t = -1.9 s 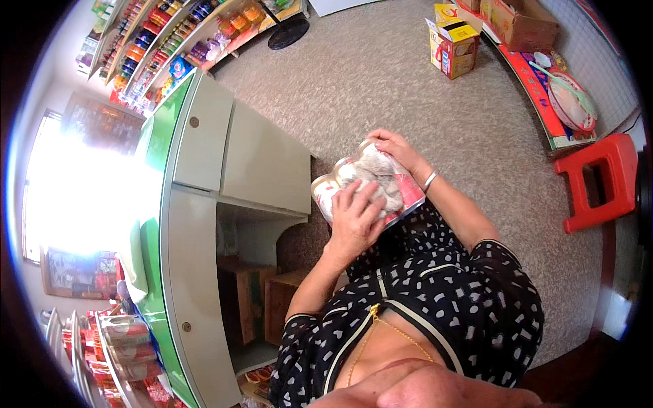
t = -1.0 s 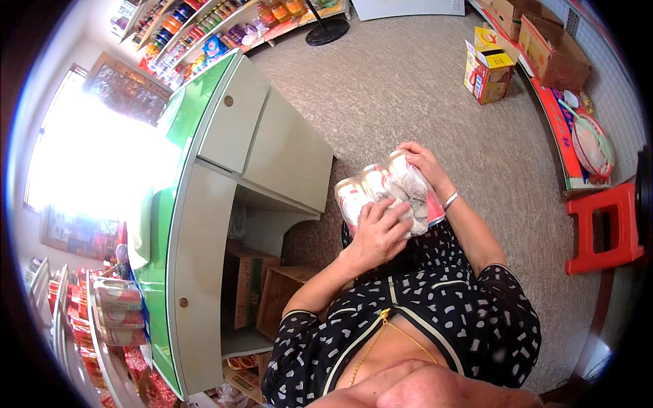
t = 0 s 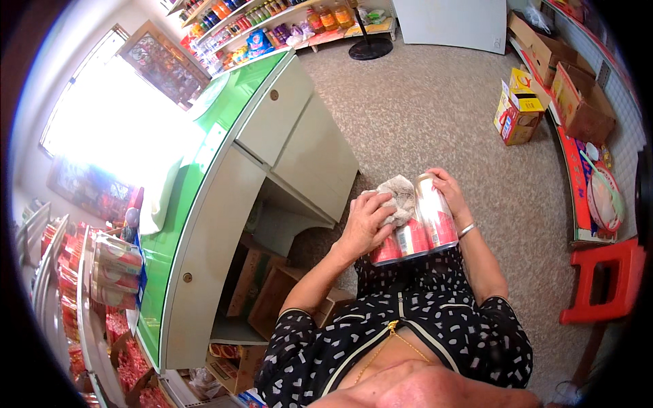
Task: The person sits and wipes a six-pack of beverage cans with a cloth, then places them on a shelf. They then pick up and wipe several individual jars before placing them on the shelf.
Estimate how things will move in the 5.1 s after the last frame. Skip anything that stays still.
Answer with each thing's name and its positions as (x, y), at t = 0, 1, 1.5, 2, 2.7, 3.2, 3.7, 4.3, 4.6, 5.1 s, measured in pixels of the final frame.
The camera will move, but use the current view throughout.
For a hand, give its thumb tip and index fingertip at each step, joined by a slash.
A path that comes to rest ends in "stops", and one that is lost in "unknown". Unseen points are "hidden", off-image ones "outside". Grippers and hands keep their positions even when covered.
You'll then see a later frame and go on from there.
grey-white wiping cloth: (394, 201) (432, 224) (439, 236) (438, 222) (402, 198) (409, 205) (431, 220) stops
left hand: (391, 229)/(395, 212) (421, 256)/(431, 240) (425, 269)/(438, 254) (433, 249)/(440, 235) (400, 217)/(400, 204) (411, 233)/(412, 220) (425, 251)/(424, 241) (423, 252)/(427, 238) (426, 250)/(429, 238) (429, 258)/(435, 246)

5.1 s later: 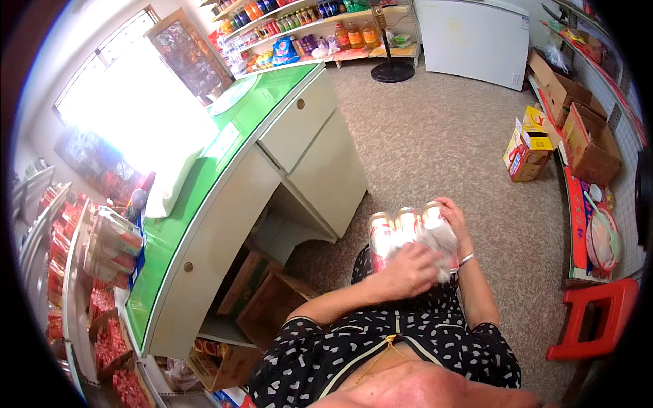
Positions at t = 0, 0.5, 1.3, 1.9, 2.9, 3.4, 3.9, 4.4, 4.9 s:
grey-white wiping cloth: (437, 245) (438, 248) (415, 220) (428, 242) (369, 233) (382, 224) (415, 234) (434, 226) (431, 223)
left hand: (428, 280)/(435, 269) (427, 279)/(432, 269) (407, 240)/(411, 230) (417, 275)/(425, 263) (358, 230)/(360, 221) (368, 233)/(372, 224) (399, 243)/(400, 229) (420, 226)/(418, 217) (415, 221)/(409, 192)
right hand: (441, 208)/(433, 201) (442, 208)/(435, 202) (437, 208)/(430, 201) (437, 209)/(430, 203) (444, 208)/(435, 201) (448, 206)/(439, 200) (446, 205)/(437, 200) (449, 204)/(438, 199) (455, 202)/(443, 184)

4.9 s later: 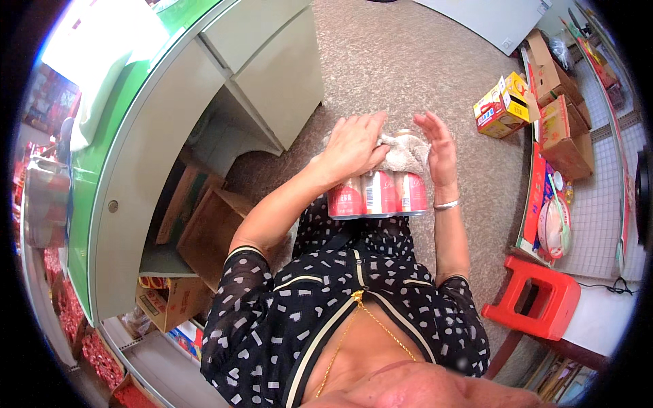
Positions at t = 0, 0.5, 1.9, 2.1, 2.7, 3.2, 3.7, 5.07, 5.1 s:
six-pack of beverage cans: (377, 177) (371, 183) (369, 156) (377, 159) (381, 165) (382, 163) (376, 166) stops
grey-white wiping cloth: (402, 154) (363, 155) (390, 134) (338, 164) (350, 181) (357, 161) (352, 164) (461, 165) (464, 164)
left hand: (384, 148)/(382, 113) (336, 132)/(345, 136) (329, 123)/(340, 109) (331, 112)/(348, 113) (336, 124)/(354, 127) (339, 122)/(355, 124) (331, 126)/(346, 123) (341, 121)/(349, 123) (346, 120)/(352, 121)
right hand: (435, 138)/(422, 114) (394, 163)/(394, 148) (401, 152)/(396, 120) (356, 186)/(331, 161) (375, 202)/(344, 186) (382, 194)/(355, 182) (378, 195)/(359, 186) (461, 163)/(457, 147) (467, 160)/(465, 144)

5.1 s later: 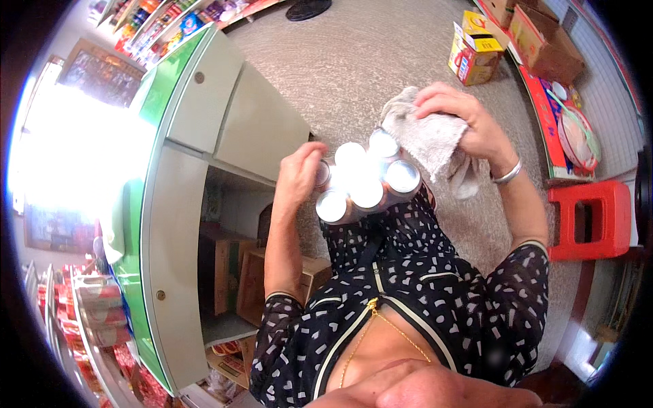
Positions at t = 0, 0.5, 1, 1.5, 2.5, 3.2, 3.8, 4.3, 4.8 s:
six-pack of beverage cans: (365, 182) (367, 191) (371, 212) (373, 207) (359, 186) (360, 200) (368, 146) (401, 100) hidden
grey-white wiping cloth: (431, 138) (394, 121) (317, 186) (350, 166) (346, 190) (437, 230) (436, 160) (483, 138) hidden
left hand: (315, 152)/(323, 148) (385, 206)/(367, 160) (397, 228)/(387, 187) (400, 223)/(389, 178) (315, 185)/(319, 171) (303, 178)/(333, 175) (313, 147)/(340, 147) (326, 94)/(360, 106) unknown
right hand: (433, 132)/(421, 119) (393, 125)/(380, 124) (347, 182)/(330, 187) (374, 162)/(362, 163) (354, 224)/(335, 213) (418, 215)/(416, 186) (407, 151)/(404, 134) (458, 94)/(456, 97) unknown

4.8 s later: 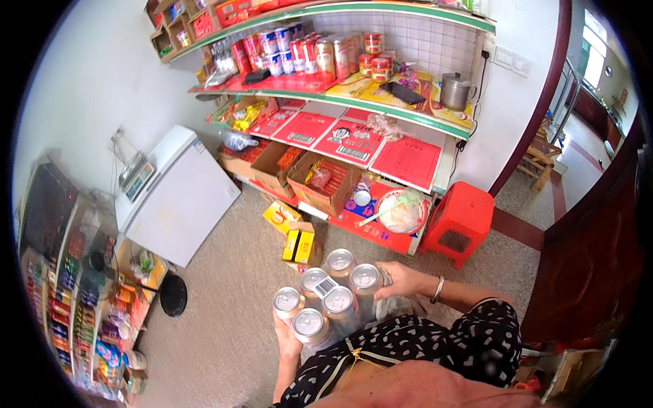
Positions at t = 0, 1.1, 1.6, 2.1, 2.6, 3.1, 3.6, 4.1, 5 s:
six-pack of beverage cans: (326, 299) (321, 81) (329, 85) (328, 86) (327, 89) (326, 93) (325, 96) (327, 95) (326, 100)
grey-white wiping cloth: (396, 305) (377, 80) (386, 75) (418, 46) (412, 52) stops
black smartphone: (403, 93) (403, 93) (403, 93) (403, 93) (392, 77) (409, 81) (398, 54) stops
stack of red-lidded jars: (382, 69) (382, 69) (382, 69) (382, 69) (382, 69) (382, 69) (381, 59) (405, 62) (383, 26)
left hand: (292, 311)/(290, 300) (296, 89)/(293, 87) (304, 85)/(301, 83) (303, 89)/(297, 88) unknown
right hand: (372, 300)/(362, 276) (355, 73)/(352, 66) (370, 68)/(369, 63) (416, 40)/(419, 36) (392, 103)/(389, 90) (411, 103)/(412, 95) (371, 75)/(373, 66) (411, 79)/(412, 67) (413, 60)/(416, 49)

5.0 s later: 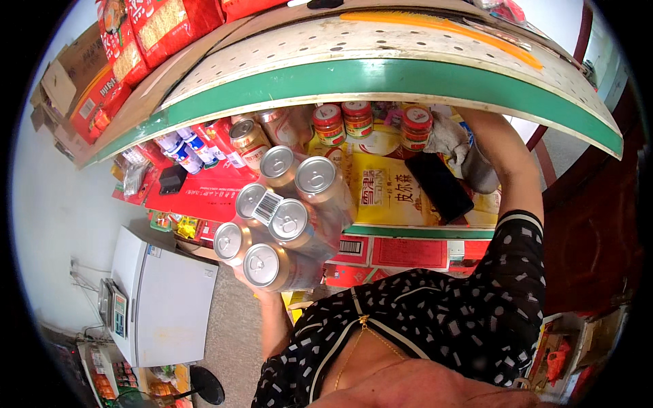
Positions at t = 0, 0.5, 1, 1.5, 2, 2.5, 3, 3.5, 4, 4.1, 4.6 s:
six-pack of beverage cans: (286, 219) (285, 218) (284, 219) (281, 222) (283, 222) (286, 221) (285, 219) (283, 216) (286, 219) (287, 218) (310, 163)
stack of red-lidded jars: (329, 123) (329, 123) (326, 126) (331, 128) (334, 130) (398, 151) stops
stack of red-lidded jars: (357, 118) (357, 118) (357, 118) (357, 118) (357, 118) (357, 118) (362, 123) (384, 123) stops
tall stack of red-lidded jars: (334, 107) (334, 107) (334, 107) (334, 107) (334, 107) (334, 107) (334, 107) (360, 115) (362, 114) (364, 115) hidden
left hand: (246, 254)/(248, 249) (242, 254)/(246, 251) (241, 257)/(244, 251) (238, 259)/(242, 252) (240, 260)/(245, 253) (245, 256)/(244, 252) (243, 252)/(243, 245) (247, 250)/(246, 246) (246, 251)/(246, 246) (245, 251)/(246, 247) (282, 192)/(266, 184)
right hand: (399, 100)/(397, 74) (401, 113)/(398, 84) (330, 131)/(320, 103) (337, 136)/(325, 110) (339, 144)/(315, 118) (401, 160)/(383, 132) (346, 111)/(343, 94) (357, 108)/(352, 97) (359, 111)/(356, 98) (359, 109)/(357, 95) (349, 89)/(347, 70)

